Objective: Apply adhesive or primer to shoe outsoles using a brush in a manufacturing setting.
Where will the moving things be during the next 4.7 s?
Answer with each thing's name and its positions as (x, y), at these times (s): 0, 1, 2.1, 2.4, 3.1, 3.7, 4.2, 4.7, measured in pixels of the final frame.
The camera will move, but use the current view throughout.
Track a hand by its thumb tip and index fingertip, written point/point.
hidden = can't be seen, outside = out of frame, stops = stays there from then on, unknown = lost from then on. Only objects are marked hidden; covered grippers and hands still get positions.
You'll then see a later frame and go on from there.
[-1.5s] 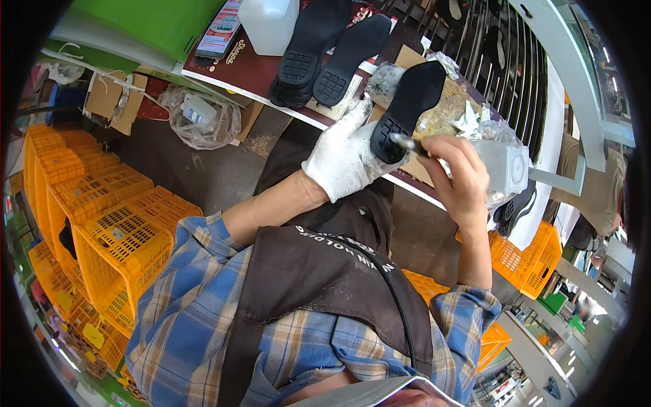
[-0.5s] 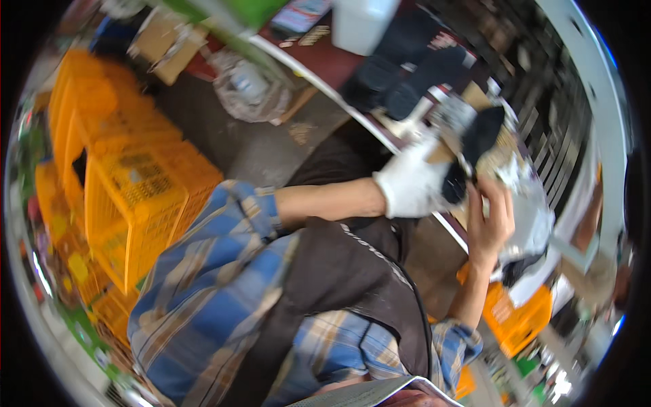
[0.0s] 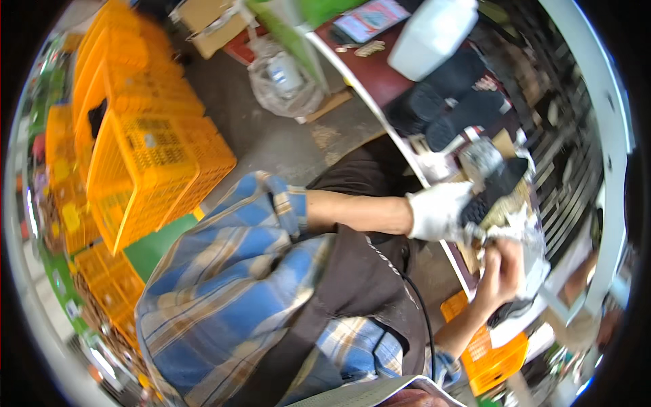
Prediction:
black shoe outsole: (494, 190) (488, 191) (484, 182) (485, 182) (486, 186) (622, 150) hidden hidden
small glue brush: (478, 242) (525, 189) (511, 155) (528, 176) (516, 191) (527, 225) (511, 247) (507, 257)
left hand: (473, 191)/(487, 208) (450, 186)/(468, 192) (438, 165)/(463, 166) (438, 165)/(462, 165) (443, 185)/(461, 171) (593, 140)/(601, 112) (552, 92)/(550, 101) (425, 143)/(448, 119)
right hand: (492, 244)/(496, 238) (528, 191)/(531, 188) (525, 156)/(527, 151) (530, 176)/(533, 174) (520, 195)/(522, 192) (532, 231)/(536, 231) (514, 255)/(520, 254) (511, 265)/(517, 264)

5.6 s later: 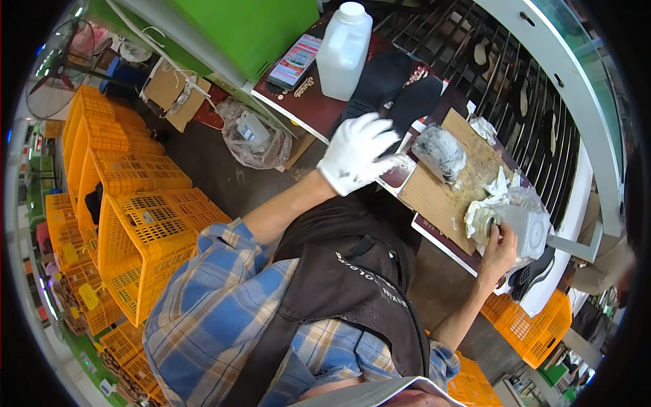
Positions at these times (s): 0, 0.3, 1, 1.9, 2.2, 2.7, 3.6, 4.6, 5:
black shoe outsole: (376, 83) (376, 83) (376, 83) (384, 80) (432, 107) (440, 170) (436, 172) (426, 171) (419, 177)
small glue brush: (494, 226) (494, 228) (493, 227) (494, 229) (497, 224) (472, 152) (487, 153) (476, 126) (435, 160)
left hand: (394, 162)/(390, 140) (310, 85)/(294, 79) (348, 139)/(338, 117) (363, 92)/(356, 76) (400, 150)/(404, 134) (418, 217)/(424, 200) (410, 215)/(417, 195) (391, 209)/(405, 184) (400, 205)/(413, 183)
right hand: (496, 227)/(501, 224) (495, 228)/(501, 225) (495, 228)/(502, 223) (494, 234)/(501, 230) (498, 232)/(504, 227) (476, 165)/(484, 155) (488, 153)/(490, 149) (476, 130)/(478, 124) (454, 142)/(451, 134)

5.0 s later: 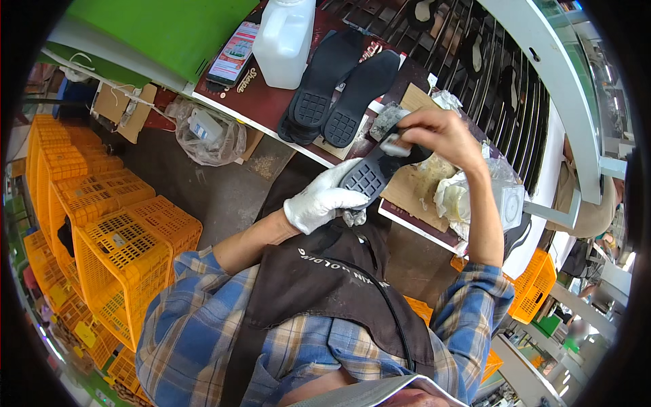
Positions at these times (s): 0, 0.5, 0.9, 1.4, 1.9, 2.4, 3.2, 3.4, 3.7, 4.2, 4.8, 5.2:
black shoe outsole: (380, 166) (377, 173) (389, 164) (397, 153) (402, 153) (415, 144) stops
small glue brush: (397, 142) (391, 153) (390, 123) (407, 157) (393, 211) (430, 185) (436, 176) stops
left hand: (362, 200)/(375, 171) (369, 193)/(382, 166) (376, 206)/(385, 171) (382, 202)/(392, 171) (352, 145)/(384, 150) (376, 134)/(414, 149) (304, 167)/(316, 171) (254, 114)/(240, 103) (258, 84)/(226, 58) (257, 83)/(229, 54) (247, 94)/(214, 75) (247, 96)/(223, 76)
right hand: (417, 122)/(413, 113) (403, 134)/(399, 127) (402, 125)/(398, 117) (424, 165)/(426, 152) (404, 210)/(407, 200) (434, 194)/(445, 184) (444, 186)/(452, 175) stops

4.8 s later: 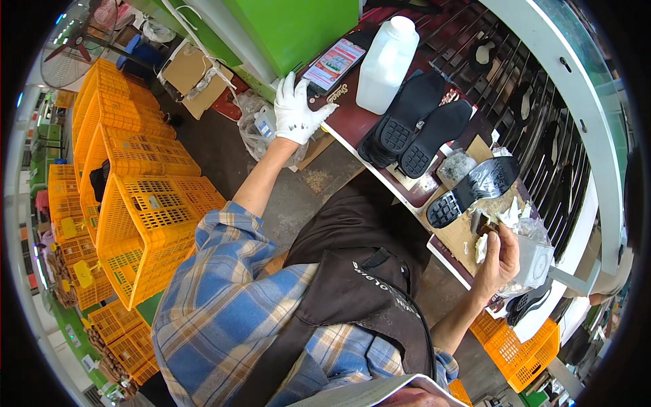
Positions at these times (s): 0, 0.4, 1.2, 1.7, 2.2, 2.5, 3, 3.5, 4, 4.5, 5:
smartphone: (333, 66) (333, 66) (333, 66) (333, 66) (339, 60) (340, 59) (340, 59) (340, 59) (342, 59) (348, 54) (350, 53)
left hand: (332, 107)/(306, 79) (332, 108)/(315, 83) (333, 107)/(310, 75) (337, 100)/(306, 66) (343, 89)/(308, 54) (344, 86)/(310, 52) (343, 88)/(311, 52) (343, 88)/(312, 52) (345, 86)/(313, 50) (352, 72)/(325, 40) (352, 70)/(329, 34)

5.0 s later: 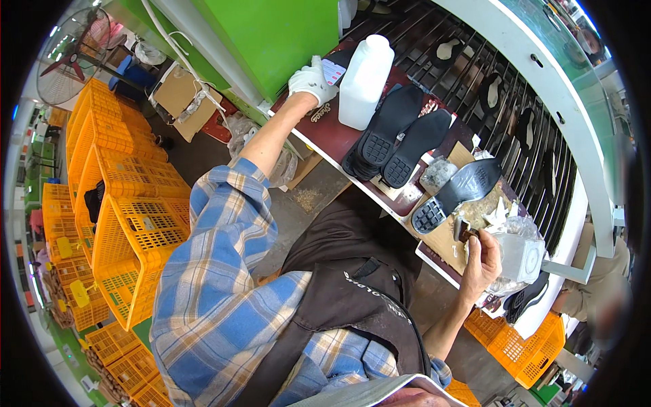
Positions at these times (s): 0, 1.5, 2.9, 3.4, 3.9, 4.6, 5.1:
black shoe outsole: (457, 193) (457, 193) (448, 197) (446, 202) (446, 202) (439, 203) (438, 201)
small glue brush: (465, 231) (484, 236) (492, 254) (473, 186) (464, 193) (488, 172) (481, 157)
smartphone: (332, 72) (308, 90) stops
left hand: (334, 89)/(311, 56) (334, 153)/(332, 154) (403, 207)/(423, 207) (406, 213)/(425, 208) (407, 215)/(424, 211) (394, 211)/(414, 206) (392, 210)/(416, 203)
right hand: (472, 240)/(479, 231) (490, 246)/(498, 238) (493, 261)/(499, 256) (476, 202)/(483, 194) (478, 196)/(481, 189) (493, 172)/(495, 167) (483, 157)/(482, 151)

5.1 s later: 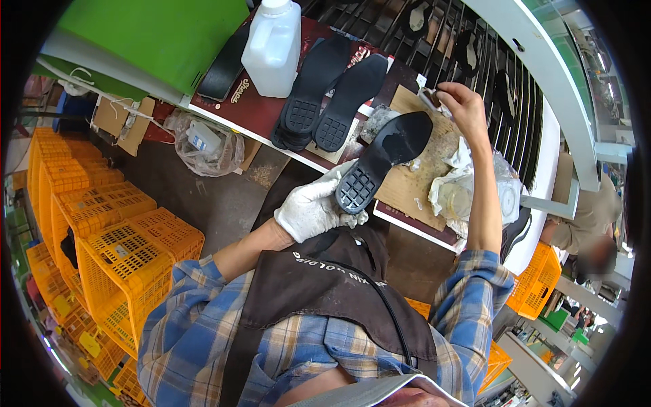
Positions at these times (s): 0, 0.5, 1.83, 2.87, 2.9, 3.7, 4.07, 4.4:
black shoe outsole: (384, 158) (383, 158) (391, 157) (398, 160) (398, 160) (383, 160) stops
small glue brush: (429, 98) (396, 111) (383, 185) (361, 245) (370, 227) (444, 116) (413, 107) (406, 86)
left hand: (332, 178)/(360, 164) (334, 173)/(361, 160) (343, 170)/(372, 168) (342, 160)/(389, 177) (345, 161)/(389, 177) (330, 174)/(357, 162) (323, 176)/(353, 160) (325, 178)/(354, 158)
right hand: (432, 98)/(429, 91) (410, 103)/(407, 98) (396, 205)/(395, 193) (378, 228)/(379, 219) (381, 222)/(385, 210) (449, 115)/(451, 111) (414, 108)/(414, 101) (423, 87)/(422, 79)

